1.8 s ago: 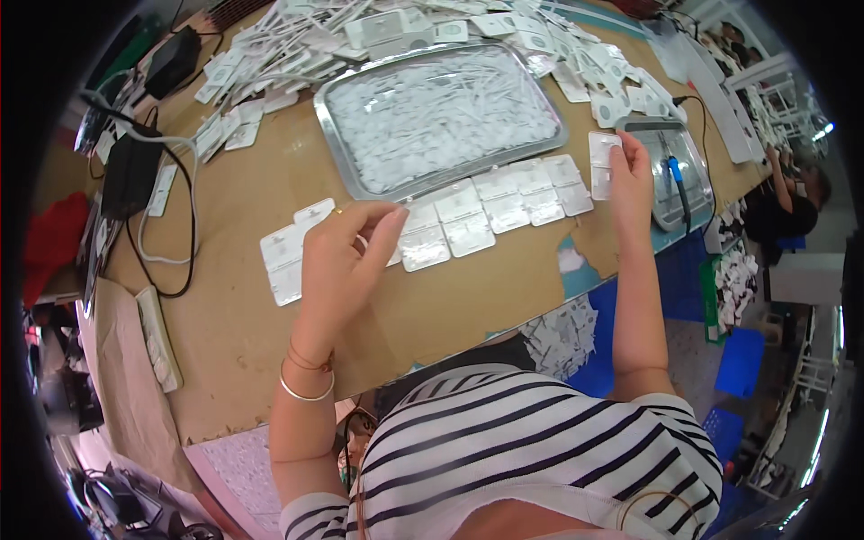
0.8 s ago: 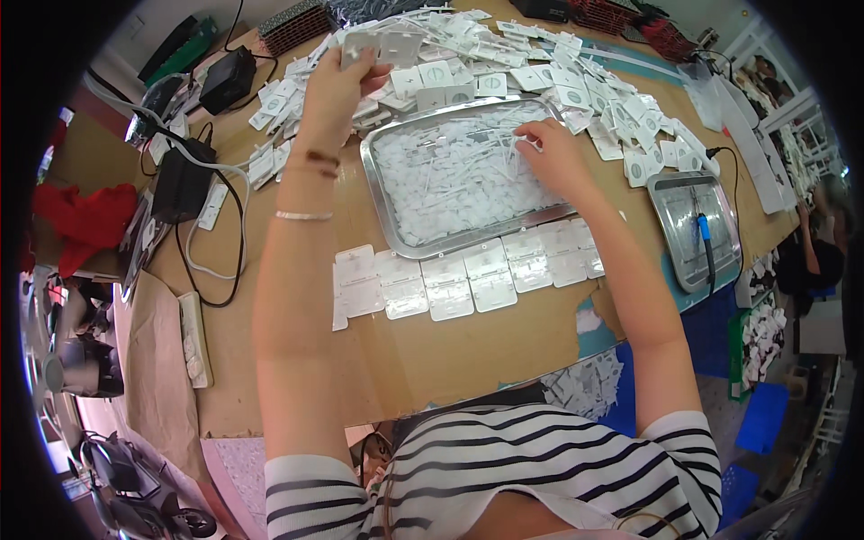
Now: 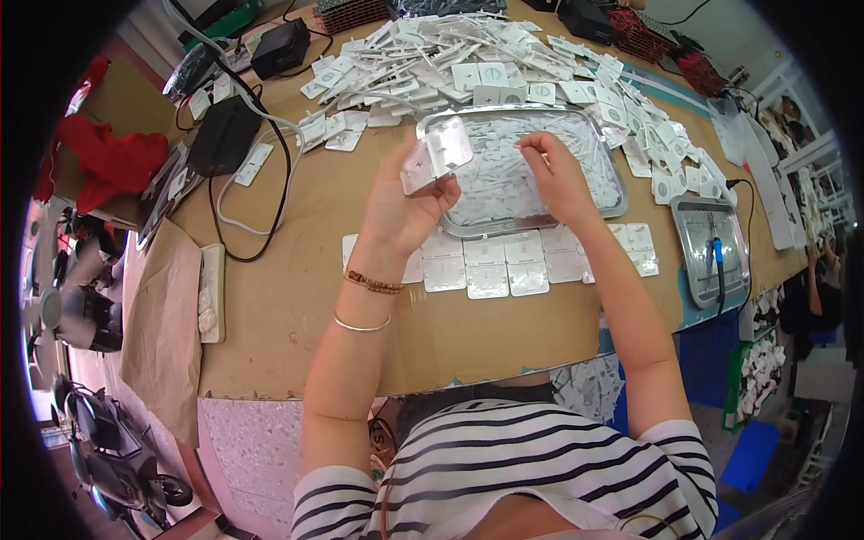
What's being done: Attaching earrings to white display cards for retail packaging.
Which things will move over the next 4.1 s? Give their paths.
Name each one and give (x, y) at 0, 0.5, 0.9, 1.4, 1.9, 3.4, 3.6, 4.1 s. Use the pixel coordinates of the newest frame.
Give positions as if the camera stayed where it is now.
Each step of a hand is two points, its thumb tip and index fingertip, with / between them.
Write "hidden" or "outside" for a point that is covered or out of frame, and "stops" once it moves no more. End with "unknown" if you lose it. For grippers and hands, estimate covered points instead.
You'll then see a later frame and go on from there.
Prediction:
white display card: (436, 154) (464, 172) (451, 181) (462, 201) (480, 205) (416, 206) (443, 211) (470, 225)
small white plastic piece: hidden hidden hidden hidden hidden (477, 172) (487, 185) (474, 189)
left hand: (410, 146)/(430, 143) (466, 175)/(442, 163) (443, 175)/(471, 177) (469, 210)/(471, 201) (467, 207)/(481, 210) (399, 194)/(449, 184) (418, 199)/(469, 195) (453, 216)/(488, 238)
right hand: (525, 150)/(519, 140) (512, 163)/(506, 153) (479, 227)/(468, 222) (495, 203)/(488, 188) (492, 210)/(502, 203) (495, 188)/(480, 173) (497, 195)/(488, 185) (476, 206)/(481, 193)

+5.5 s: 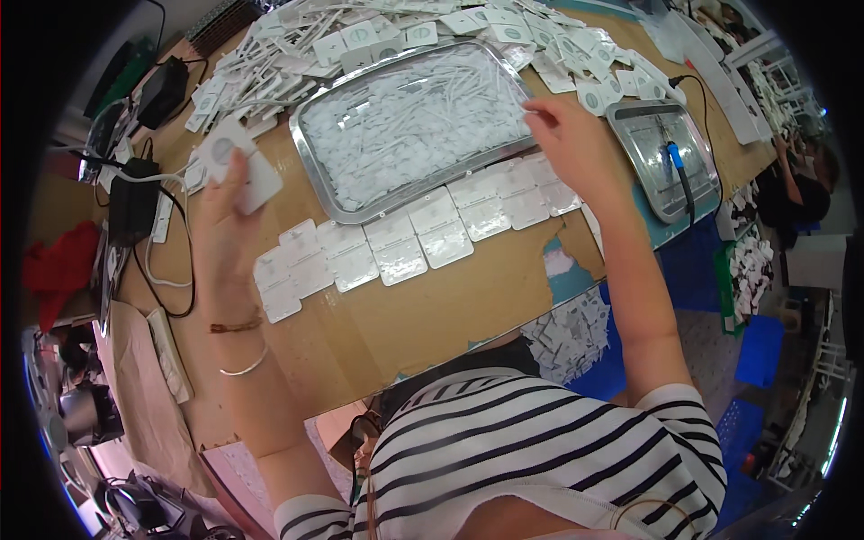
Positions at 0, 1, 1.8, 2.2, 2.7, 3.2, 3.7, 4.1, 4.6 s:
white display card: (240, 166) (363, 185) (384, 202) (385, 196) (291, 194) (299, 197) (342, 205) (365, 211) (439, 298)
small white plastic piece: hidden hidden hidden hidden hidden (361, 108) (360, 165) (383, 166) (480, 283)
left hand: (234, 157)/(245, 148) (359, 199)/(360, 178) (358, 214)/(363, 204) (368, 215)/(364, 204) (278, 193)/(293, 189) (277, 195)/(299, 188) (308, 196)/(370, 183) (321, 196)/(402, 201) (448, 324)/(446, 306)
right hand: (538, 124)/(538, 114) (405, 186)/(402, 170) (406, 203)/(415, 211) (403, 206)/(416, 205) (372, 96)/(381, 93) (365, 107)/(362, 102) (377, 177)/(368, 157) (379, 185)/(400, 143) (465, 296)/(459, 244)

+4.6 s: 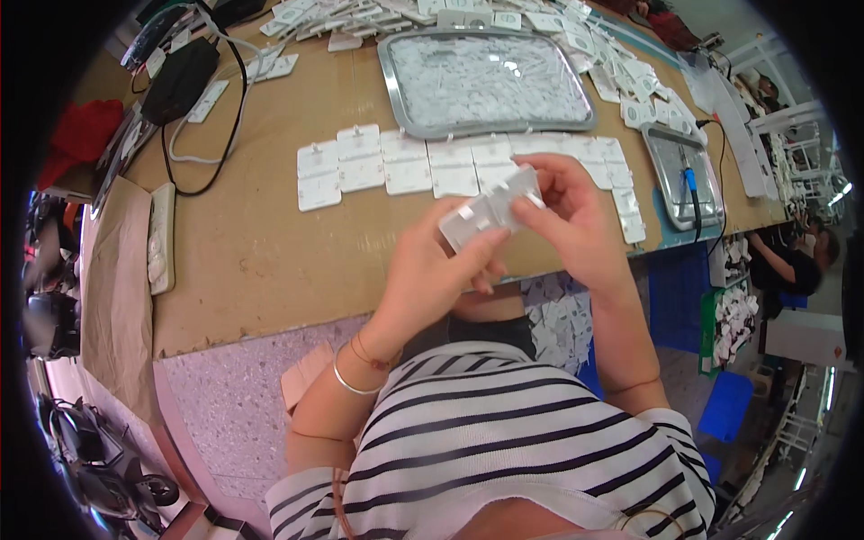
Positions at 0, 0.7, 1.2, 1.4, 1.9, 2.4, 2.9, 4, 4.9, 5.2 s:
white display card: (491, 209) (507, 292) (568, 267) (612, 238) (609, 216) stops
white display card: hidden hidden hidden hidden hidden hidden hidden outside (458, 108) (456, 109)
small white plastic piece: (535, 201) (573, 237) (592, 257) (615, 210) hidden hidden hidden hidden hidden hidden
left hand: (501, 229)/(495, 220) (508, 294)/(504, 303) (549, 282)/(553, 289) (600, 265)/(587, 289) (581, 144)/(550, 170) (387, 12)/(381, 7) (384, 31)/(370, 28) outside (443, 99)/(447, 103) (434, 103)/(443, 108)
right hand: (516, 213)/(519, 167) (518, 283)/(538, 257) (583, 264)/(588, 239) (619, 217)/(613, 206) (614, 196)/(612, 188) (616, 142)/(614, 132) (484, 70)/(483, 62) (503, 73)/(499, 70) (482, 116)/(488, 113) (473, 122)/(479, 129)

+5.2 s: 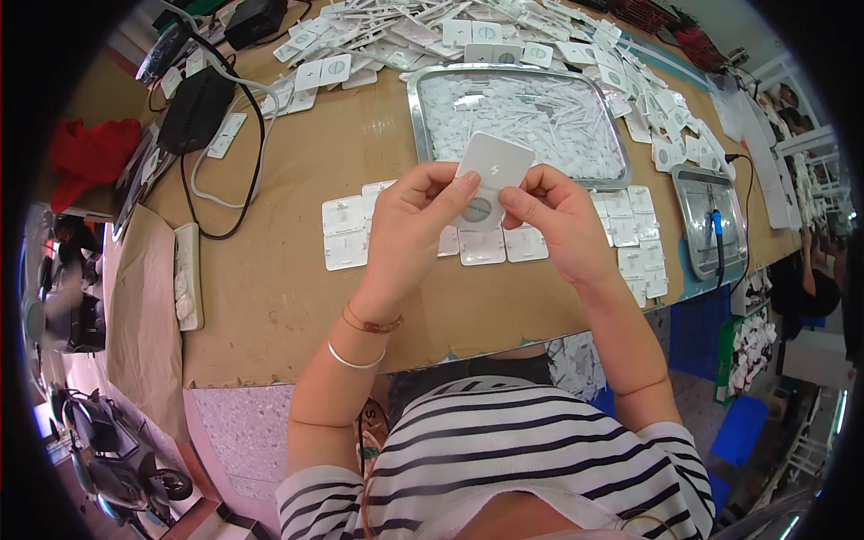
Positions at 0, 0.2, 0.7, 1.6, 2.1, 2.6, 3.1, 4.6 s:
white display card: (489, 180) (479, 186) (421, 167) (472, 196) (505, 206) (529, 232) (594, 280) (593, 292)
small white plastic piece: hidden hidden hidden (550, 211) (526, 173) (545, 206) hidden hidden
left hand: (467, 177)/(475, 176) (474, 189)/(467, 183) (421, 155)/(422, 160) (453, 177)/(513, 174) (484, 188)/(528, 210) (526, 239)/(522, 232) (590, 295)/(567, 297) (446, 116)/(429, 101)
right hand: (506, 194)/(512, 198) (492, 199)/(501, 204) (504, 96)/(510, 94) (559, 222)/(557, 210) (521, 194)/(527, 188) (542, 211)/(561, 186) (648, 218)/(643, 209) (533, 116)/(535, 110)

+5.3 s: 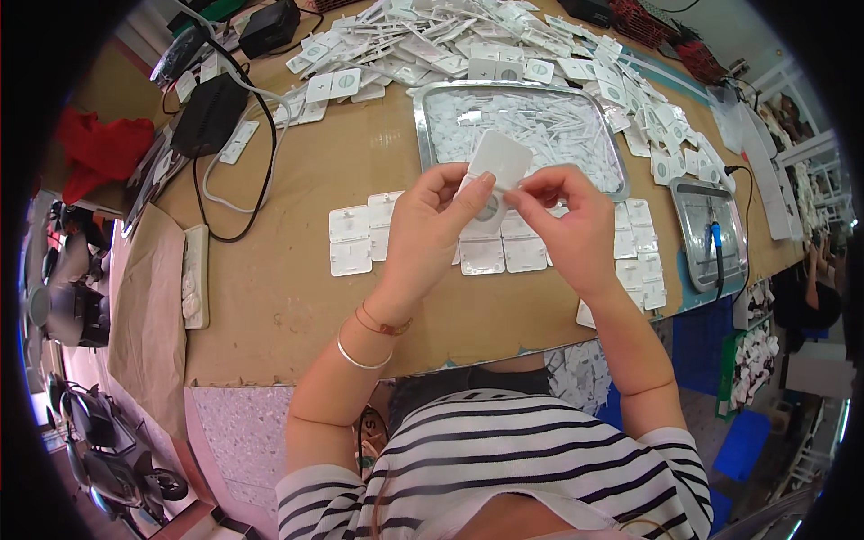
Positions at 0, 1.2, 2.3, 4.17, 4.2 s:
white display card: (493, 180) (441, 183) (480, 212) (561, 300) (561, 300)
left hand: (486, 183)/(483, 176) (446, 175)/(444, 179) (449, 168)/(514, 200) (489, 100)/(458, 101) (474, 78)/(443, 74)
right hand: (515, 200)/(523, 186) (535, 124)/(535, 120) (499, 199)/(503, 193) (608, 221)/(608, 217) (606, 217)/(606, 213)

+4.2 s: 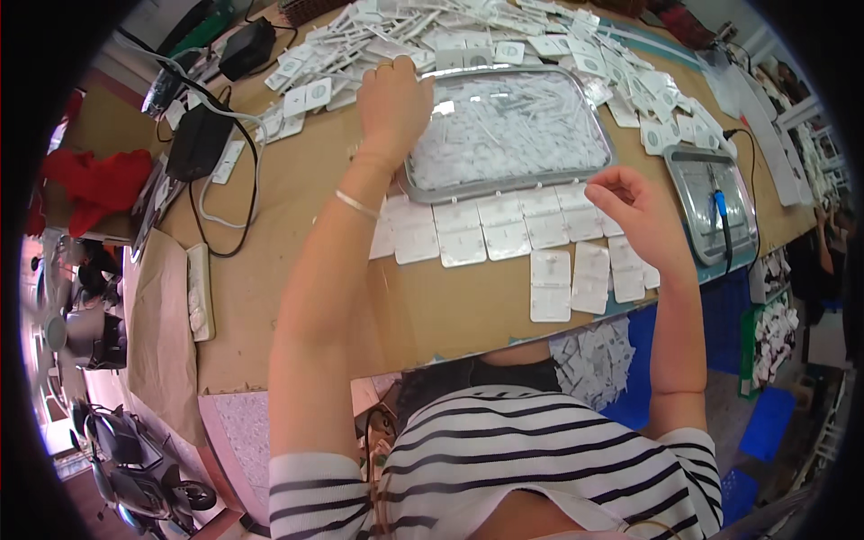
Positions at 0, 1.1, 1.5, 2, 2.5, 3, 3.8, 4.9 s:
white display card: hidden (386, 113) (472, 162) (469, 165) (415, 175) (406, 169) (446, 184) (477, 223)
small white plastic piece: hidden hidden hidden hidden hidden hidden (496, 167) (507, 193)
left hand: (442, 70)/(414, 71) (377, 117)/(380, 112) (464, 172)/(464, 151) (451, 167)/(460, 158) (407, 170)/(419, 170) (392, 162)/(406, 166) (407, 161)/(476, 173) (451, 195)/(495, 262)
right hand: (591, 193)/(592, 190) (518, 118)/(517, 111) (503, 168)/(491, 159) (492, 164)/(506, 156) (513, 102)/(510, 110) (507, 108)/(513, 106) (512, 186)/(506, 164) (500, 210)/(527, 153)

